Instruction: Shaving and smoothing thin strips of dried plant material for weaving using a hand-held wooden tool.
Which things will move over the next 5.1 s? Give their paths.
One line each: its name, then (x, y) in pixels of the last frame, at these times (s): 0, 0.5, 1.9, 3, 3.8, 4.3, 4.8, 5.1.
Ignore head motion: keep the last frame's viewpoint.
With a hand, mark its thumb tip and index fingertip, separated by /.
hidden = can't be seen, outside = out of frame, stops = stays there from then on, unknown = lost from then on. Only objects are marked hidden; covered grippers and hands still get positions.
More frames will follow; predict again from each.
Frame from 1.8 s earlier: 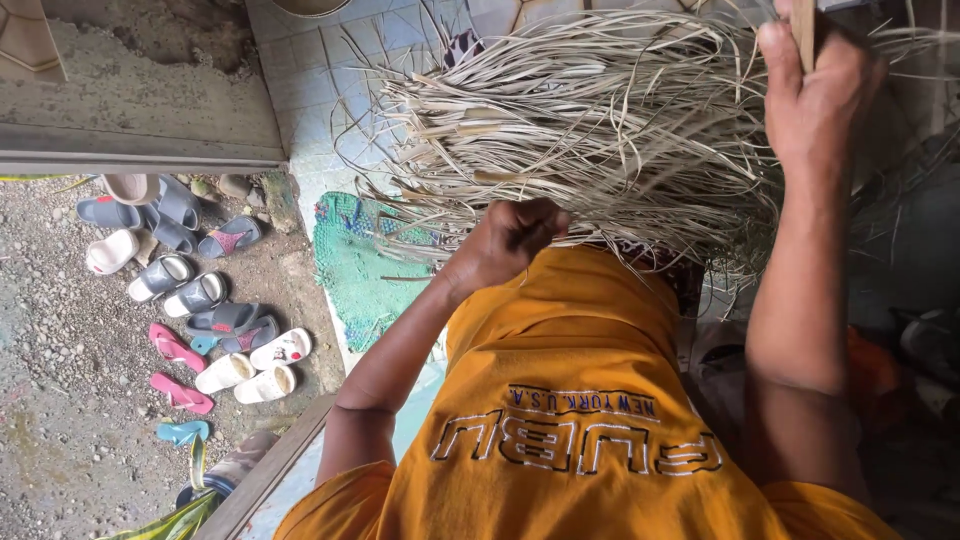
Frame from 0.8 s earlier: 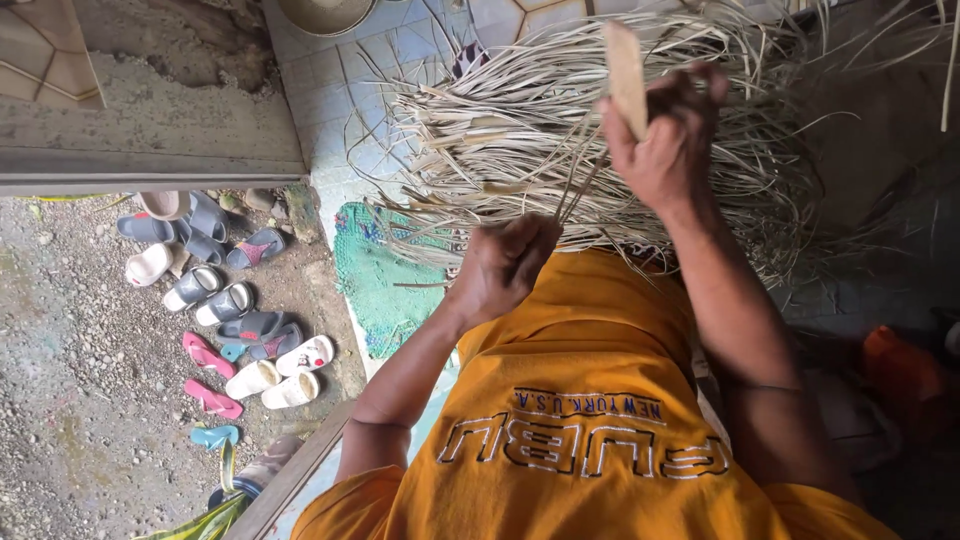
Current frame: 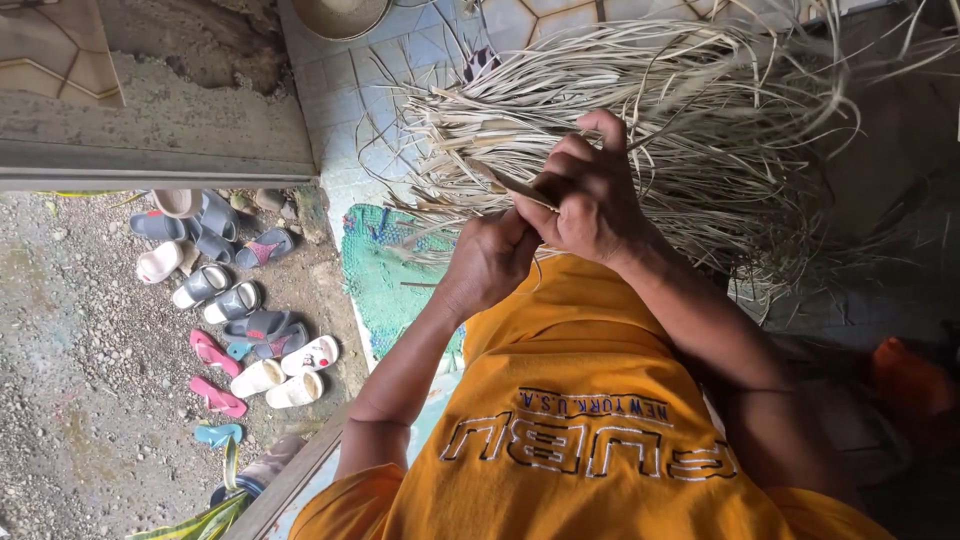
flat wooden scraping tool: (518, 187) (714, 22) (550, 171) (528, 179) (556, 174) (788, 52) (627, 244) (563, 168)
small bunch of thin dried plant strips: (543, 202) (614, 175) (561, 207) (556, 210) (530, 193) (534, 178) (526, 185) (524, 187)
left hand: (530, 233)/(529, 236) (548, 273)/(549, 280) (550, 236)/(539, 254) (538, 246)/(539, 252) (540, 226)/(526, 251) (511, 225)/(509, 252) (524, 224)/(526, 232) (523, 230)/(530, 236)
right hand: (508, 179)/(532, 200) (682, 21)/(698, 35) (532, 193)/(562, 203) (531, 196)/(549, 209) (529, 188)/(542, 199) (712, 64)/(712, 75) (551, 219)/(532, 207) (550, 146)/(563, 153)

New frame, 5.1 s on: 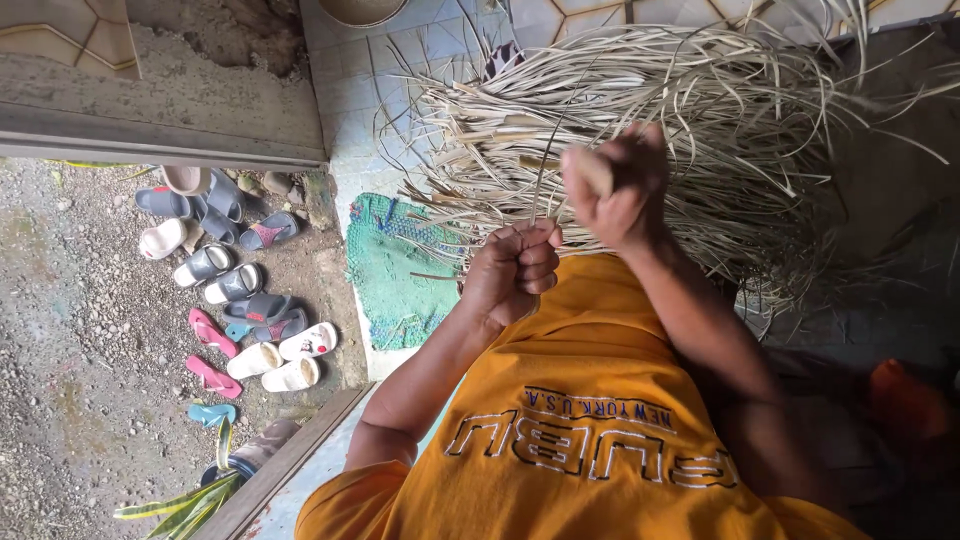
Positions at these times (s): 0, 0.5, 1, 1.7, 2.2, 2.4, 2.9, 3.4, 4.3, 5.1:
flat wooden scraping tool: (591, 171) (771, 191) (614, 174) (542, 226) (601, 86) (765, 17) (575, 269) (552, 219) (737, 204) (679, 22)
small bunch of thin dried plant strips: (549, 187) (557, 174) (553, 200) (557, 217) (571, 204) (607, 196) (579, 168) (581, 158) (549, 148) (576, 189)
left hand: (545, 231)/(552, 237) (520, 225)/(530, 239) (545, 242)/(553, 256) (545, 256)/(539, 262) (538, 275)/(539, 277) (518, 306)/(512, 313) (523, 220)/(530, 248) (519, 240)/(522, 249) (507, 210)/(519, 226) (527, 281)/(534, 305)
right hand: (579, 148)/(592, 156) (697, 160)/(694, 136) (566, 179)/(565, 151) (527, 219)/(523, 204) (591, 79)/(598, 112) outside/(741, 47) (549, 240)/(543, 232) (523, 216)/(502, 191) (655, 176)/(635, 160) (639, 33)/(657, 47)

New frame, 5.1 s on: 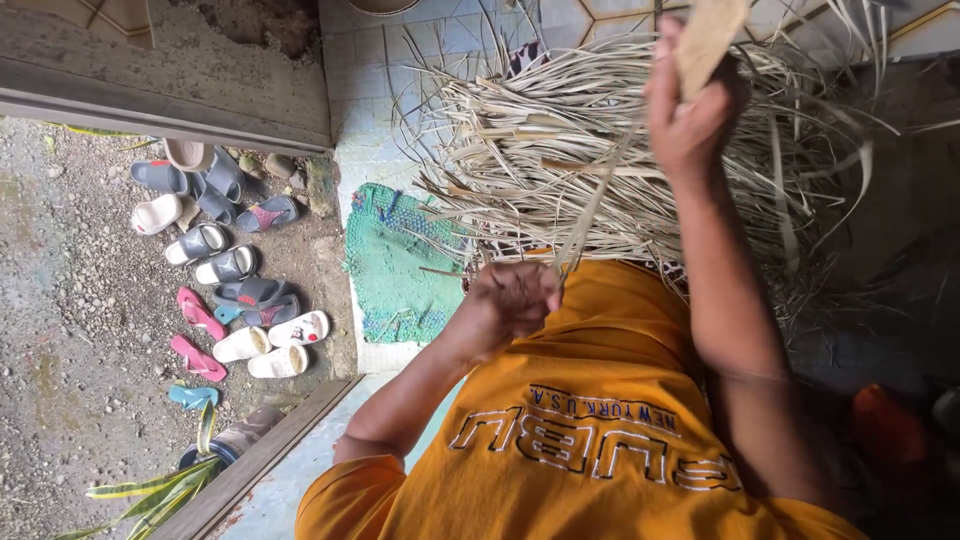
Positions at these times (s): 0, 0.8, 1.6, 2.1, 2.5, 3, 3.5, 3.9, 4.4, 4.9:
flat wooden scraping tool: (708, 42) (675, 160) (572, 141) (725, 59) (703, 103) (703, 109) (943, 133) (813, 163) (748, 183) (693, 156)
small bunch of thin dried plant strips: (597, 195) (591, 160) (562, 195) (575, 174) (640, 180) (658, 187) (612, 178) (652, 141) (614, 123) (622, 160)
left hand: (543, 282)/(548, 306) (538, 214)/(536, 217) (548, 221)/(539, 235) (450, 247)/(450, 254) (632, 226)/(626, 179) (637, 216)/(633, 225) (564, 222)/(567, 231) (599, 202)/(602, 215) (571, 183)/(578, 205) (582, 198)/(585, 225)
right hand: (668, 50)/(685, 64) (616, 176)/(607, 193) (558, 142)/(566, 157) (696, 67)/(701, 103) (670, 122)/(676, 149) (686, 104)/(687, 130) outside (892, 154)/(768, 176) (720, 176)/(697, 170) (644, 156)/(654, 157)

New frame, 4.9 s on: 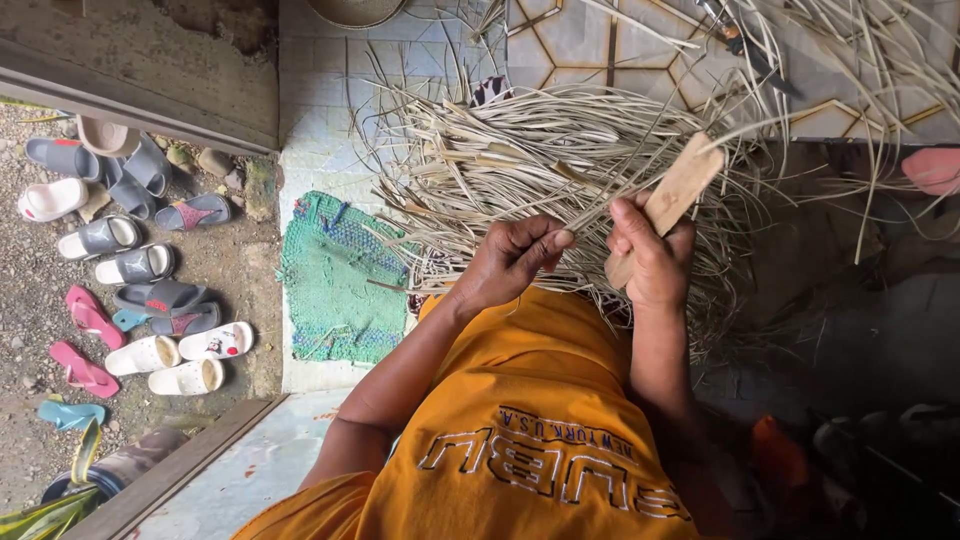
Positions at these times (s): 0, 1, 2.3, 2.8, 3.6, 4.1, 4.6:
flat wooden scraping tool: (666, 207) (788, 232) (619, 238) (727, 175) (863, 261) (723, 270) (598, 218)
small bunch of thin dried plant strips: (603, 204) (640, 217) (611, 235) (657, 251) (586, 195) (627, 200) (602, 240)
left hand: (565, 237)/(565, 263) (591, 258)/(593, 280) (605, 257)/(599, 270) (616, 301)/(621, 309) (550, 231)/(558, 231) (592, 249)/(593, 240) (584, 268)/(591, 263)
right hand: (622, 202)/(629, 204) (725, 197)/(758, 206) (605, 225)/(625, 253) (711, 173)/(723, 162) (874, 244)/(821, 268) (663, 242)/(668, 219) (589, 184)/(616, 219)

